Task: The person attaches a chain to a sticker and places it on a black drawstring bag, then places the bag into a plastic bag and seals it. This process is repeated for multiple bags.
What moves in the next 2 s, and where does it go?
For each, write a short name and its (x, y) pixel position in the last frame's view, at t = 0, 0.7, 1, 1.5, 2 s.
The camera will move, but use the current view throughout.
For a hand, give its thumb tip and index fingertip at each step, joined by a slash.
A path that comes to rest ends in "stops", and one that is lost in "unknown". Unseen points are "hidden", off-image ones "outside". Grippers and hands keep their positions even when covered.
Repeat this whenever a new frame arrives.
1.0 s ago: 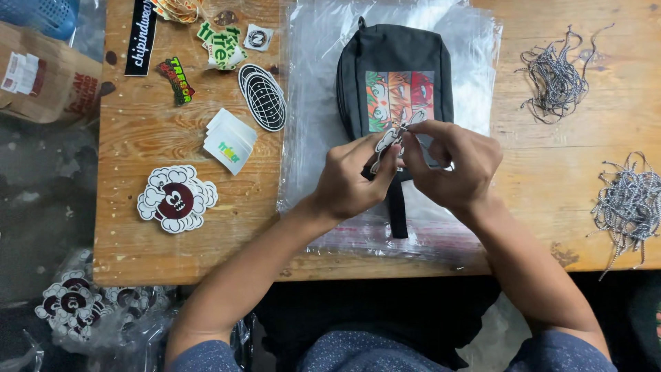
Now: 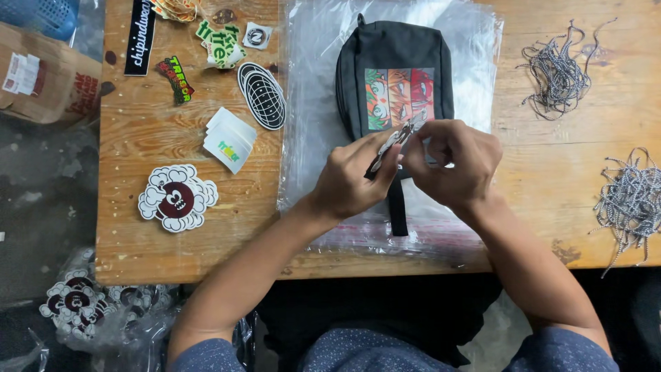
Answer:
black-and-white cloud-shaped sticker: (390, 146) (390, 145) (390, 145) (396, 134) (412, 141)
thin black-and-white chain cord: (415, 128) (416, 130) (416, 131) (408, 133) (461, 106)
left hand: (402, 148)/(409, 132) (397, 142)/(413, 123) (395, 147)/(409, 129) (385, 132)/(400, 118) (396, 151)/(416, 132)
right hand: (425, 130)/(418, 134) (422, 130)/(423, 137) (423, 128)/(426, 133) (414, 136)/(404, 131) (481, 93)/(480, 92)

